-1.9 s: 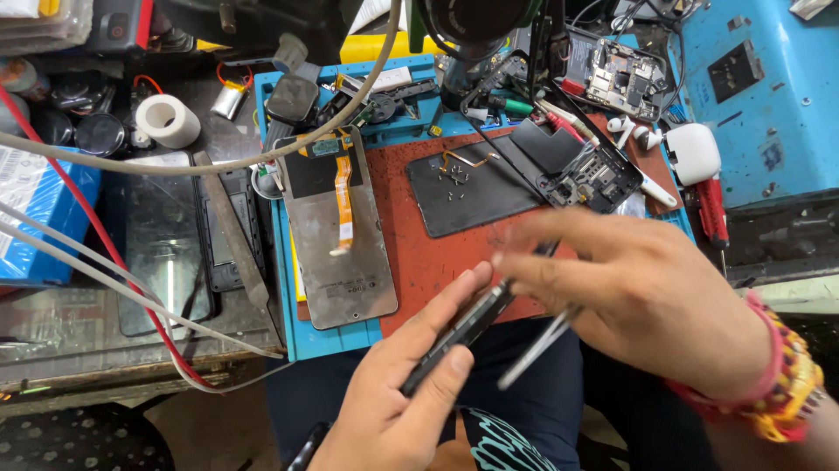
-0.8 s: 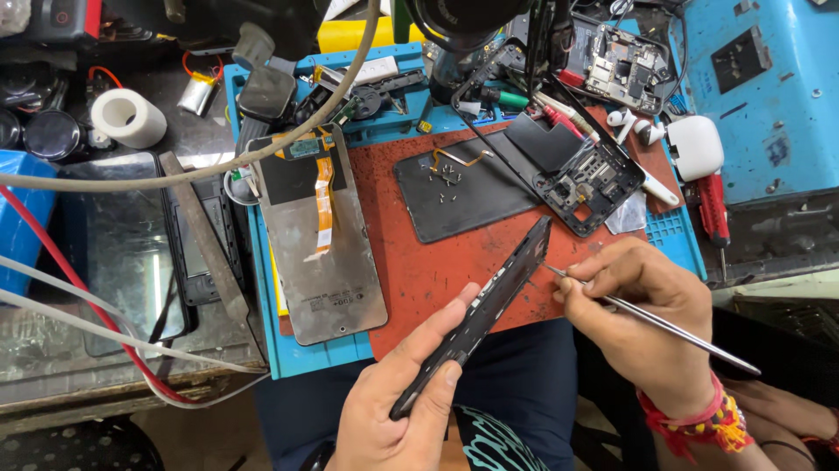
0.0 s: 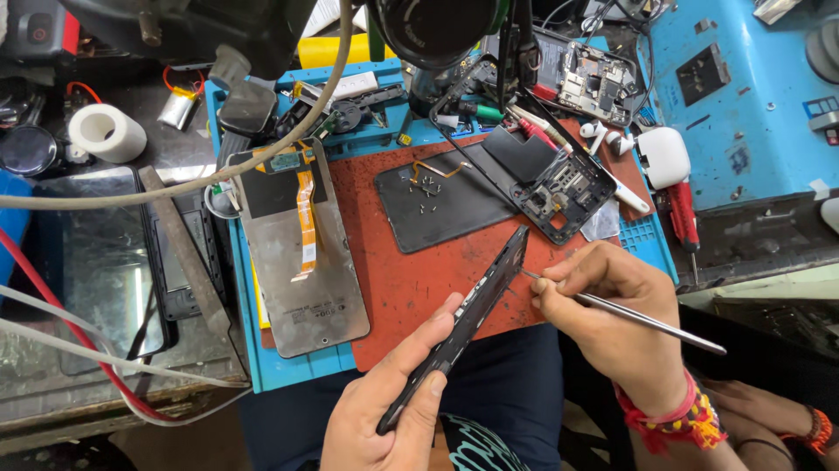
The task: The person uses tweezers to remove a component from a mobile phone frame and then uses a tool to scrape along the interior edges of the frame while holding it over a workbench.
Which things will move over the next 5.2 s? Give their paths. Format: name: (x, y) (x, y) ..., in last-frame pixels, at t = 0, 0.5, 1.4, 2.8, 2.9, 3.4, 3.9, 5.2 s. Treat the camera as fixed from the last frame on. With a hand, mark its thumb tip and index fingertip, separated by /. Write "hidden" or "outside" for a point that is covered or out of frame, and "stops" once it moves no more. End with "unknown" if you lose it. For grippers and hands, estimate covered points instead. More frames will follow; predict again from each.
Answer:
long metal tweezers: (624, 311) (619, 317) (617, 314) (613, 321) (614, 321) (601, 332) (593, 351) (569, 365)
right hand: (544, 289)/(560, 297) (540, 294)/(560, 301) (538, 290)/(559, 298) (538, 291)/(559, 299) (536, 293)/(558, 300) (523, 312)/(548, 317) (512, 327)/(539, 331) (504, 324)/(530, 334)

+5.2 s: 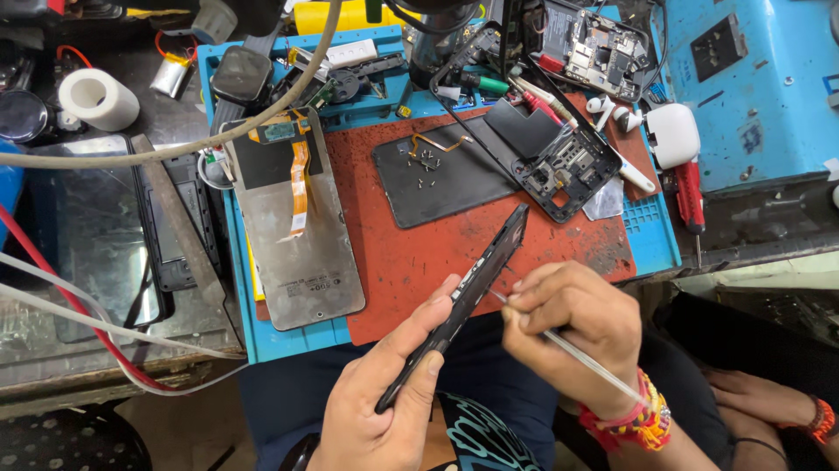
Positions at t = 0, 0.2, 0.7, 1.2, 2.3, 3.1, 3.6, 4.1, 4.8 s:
long metal tweezers: (572, 349) (571, 349) (574, 353) (576, 347) (577, 341) (570, 361) (577, 362) (581, 361) (579, 331)
left hand: (436, 360)/(447, 305) (437, 360)/(448, 307) (437, 360)/(447, 299) (431, 354)/(436, 294) (428, 354)/(433, 293) (431, 355)/(436, 294) stops
right hand: (506, 308)/(532, 318) (504, 311)/(531, 321) (509, 303)/(535, 317) (512, 296)/(538, 311) (513, 297)/(540, 310) (504, 316)/(531, 329) (501, 319)/(528, 329) (502, 311)/(529, 322) (518, 284)/(542, 298)

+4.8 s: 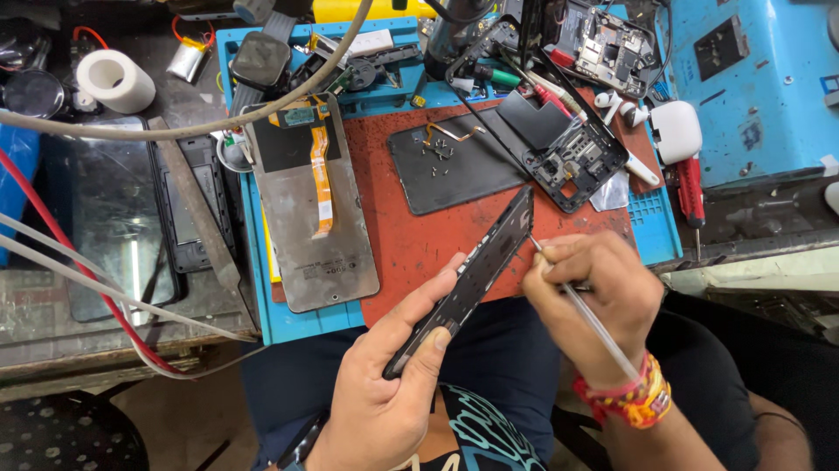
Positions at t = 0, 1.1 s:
long metal tweezers: (587, 314) (573, 347)
right hand: (528, 268)/(552, 281) (544, 298)/(551, 295)

